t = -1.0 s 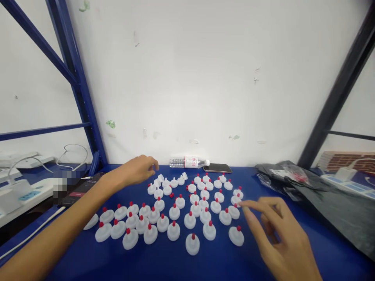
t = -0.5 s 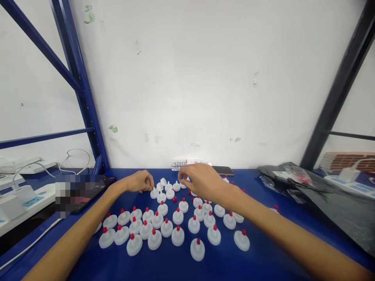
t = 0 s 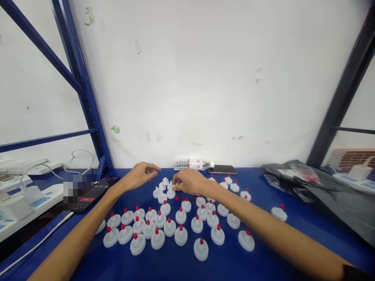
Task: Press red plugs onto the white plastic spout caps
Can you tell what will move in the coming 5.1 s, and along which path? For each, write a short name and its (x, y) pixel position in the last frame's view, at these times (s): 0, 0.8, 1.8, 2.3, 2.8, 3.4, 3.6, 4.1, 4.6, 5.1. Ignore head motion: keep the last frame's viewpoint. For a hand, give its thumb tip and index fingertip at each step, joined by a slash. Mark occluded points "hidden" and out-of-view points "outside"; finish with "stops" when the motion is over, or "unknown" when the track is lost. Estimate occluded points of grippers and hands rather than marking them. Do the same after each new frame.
white plastic spout cap: hidden (167, 173) (147, 188) (148, 189) (148, 189) hidden hidden hidden hidden hidden
white plastic spout cap: (185, 184) (185, 184) (185, 184) (183, 181) (170, 172) (165, 174) (166, 175) (167, 176) (171, 175) (187, 186)
small red plug: hidden (171, 169) (146, 182) hidden hidden hidden hidden hidden hidden hidden
small red plug: hidden hidden hidden hidden (193, 190) (193, 190) (192, 187) (176, 171) (172, 170) (180, 178)
left hand: (161, 173)/(159, 174) (170, 172)/(170, 172) (151, 182)/(149, 183) (157, 175)/(153, 172) (172, 177)/(169, 174) (167, 177)/(164, 172) (169, 179)/(166, 172) (171, 180)/(170, 173) (176, 180)/(174, 175) (171, 181)/(169, 181)
right hand: (172, 189)/(174, 185) (167, 177)/(173, 178) (177, 180)/(179, 178) (179, 177)/(179, 178) (174, 164)/(172, 168) (193, 187)/(193, 183) (191, 189)/(191, 185) (177, 172)/(176, 173) (173, 171)/(172, 172) (186, 182)/(184, 184)

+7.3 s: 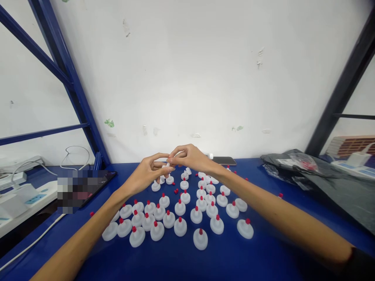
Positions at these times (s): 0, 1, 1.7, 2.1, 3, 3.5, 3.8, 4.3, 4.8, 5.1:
white plastic spout cap: (166, 168) (167, 167) (168, 167) (170, 166) (194, 181) stops
white plastic spout cap: hidden hidden hidden hidden (161, 180) (161, 180) (160, 178) (159, 172) (162, 165) (164, 167)
small red plug: (169, 160) (170, 155) (169, 159) (170, 158) (186, 170) (193, 176) stops
small red plug: hidden hidden hidden hidden hidden hidden hidden hidden (176, 151) (167, 161)
left hand: (175, 169)/(175, 158) (175, 169)/(172, 153) (175, 167)/(171, 152) (177, 168)/(173, 153) (162, 178)/(156, 181) (160, 182)/(154, 183) (160, 173)/(152, 178) (166, 165)/(159, 177) (170, 169)/(170, 155) (174, 173)/(171, 152)
right hand: (168, 163)/(170, 162) (168, 161)/(170, 160) (169, 161)/(169, 163) (168, 161)/(167, 165) (189, 180)/(189, 176) (190, 173)/(194, 171) (192, 173)/(193, 169) (190, 174)/(189, 169) (176, 153)/(176, 154) (169, 162)/(168, 163)

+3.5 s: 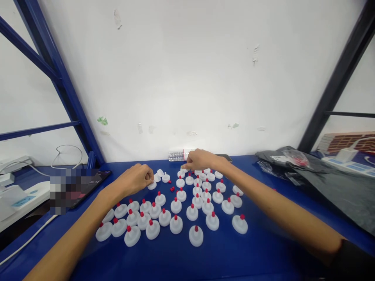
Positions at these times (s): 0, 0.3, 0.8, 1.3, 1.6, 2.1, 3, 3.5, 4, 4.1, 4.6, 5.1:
white plastic spout cap: (157, 178) (156, 177) (155, 171) (157, 164) (159, 166) (161, 167) (170, 197) stops
white plastic spout cap: hidden hidden hidden hidden hidden hidden (152, 179) (154, 180) (154, 173) (154, 173) (162, 169) (161, 168)
small red plug: hidden hidden hidden (171, 150) (163, 159) (161, 159) (168, 191) stops
left hand: (156, 181)/(150, 182) (156, 171)/(148, 177) (162, 163)/(154, 176) (166, 167)/(166, 153) (170, 171)/(167, 150) (172, 170)/(168, 150) (162, 180)/(160, 179) (159, 184)/(161, 177) (163, 171)/(166, 170) (164, 171)/(166, 171) (168, 166)/(167, 165) (167, 160)/(163, 155)
right hand: (186, 171)/(190, 169) (189, 171)/(189, 167) (186, 172)/(186, 167) (172, 151)/(172, 152) (164, 160)/(163, 162) (162, 160)/(161, 161) (170, 195)/(167, 195) (178, 185)/(176, 189) (181, 190)/(181, 193) (182, 188)/(182, 193) (168, 159)/(166, 162) (161, 162)/(161, 160)

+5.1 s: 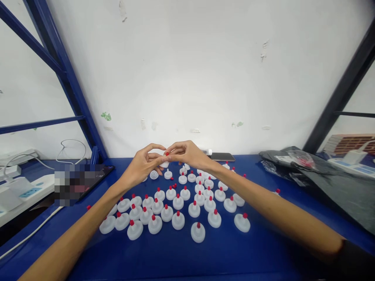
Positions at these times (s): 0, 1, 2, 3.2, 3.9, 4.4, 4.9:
white plastic spout cap: (164, 164) (184, 185) stops
white plastic spout cap: (154, 175) (154, 175) (155, 172) (165, 162) (160, 169) (159, 180) (159, 182)
white plastic spout cap: hidden hidden hidden (183, 171) (183, 171) (183, 170) (165, 161)
small red plug: (167, 154) (184, 179) hidden (184, 179) stops
small red plug: (175, 186) (175, 186) (175, 186) (168, 154) (163, 163) (157, 174) (157, 174)
left hand: (170, 157)/(166, 151) (159, 176)/(162, 170) (162, 176)/(160, 172) (172, 164)/(171, 150) (167, 173)/(166, 164) (164, 182)/(163, 175) (170, 167)/(170, 160)
right hand: (164, 158)/(164, 156) (182, 178)/(183, 175) (175, 181)/(173, 183) (169, 155)/(169, 154) (176, 155)/(175, 156) (177, 166)/(178, 164) (168, 152)/(167, 154)

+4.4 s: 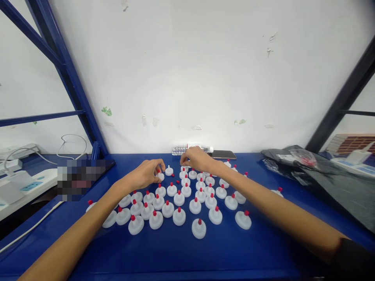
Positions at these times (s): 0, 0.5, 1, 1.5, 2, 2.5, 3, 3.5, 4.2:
white plastic spout cap: (185, 167) (167, 158) (159, 155) (161, 157) (167, 157) (172, 174) (171, 180) stops
white plastic spout cap: (188, 165) (188, 165) (188, 165) (188, 165) (188, 165) (188, 165) (187, 165) (174, 152) (159, 150)
small red plug: (178, 183) (178, 183) (175, 180) (172, 166) (168, 151) (171, 168) (171, 174) stops
left hand: (165, 179)/(164, 172) (172, 164)/(171, 157) (159, 159)/(163, 150) (164, 161)/(165, 153) (172, 162)/(172, 156) (165, 165)/(170, 158) (166, 164)/(170, 161) (173, 159)/(172, 151) (164, 153)/(161, 147)
right hand: (178, 163)/(179, 160) (169, 148)/(168, 150) (179, 179)/(178, 183) (178, 165)/(174, 169) (169, 153)/(167, 155) (172, 170)/(170, 171) (176, 159)/(176, 160) (175, 150)/(176, 150) (174, 172)/(171, 174)

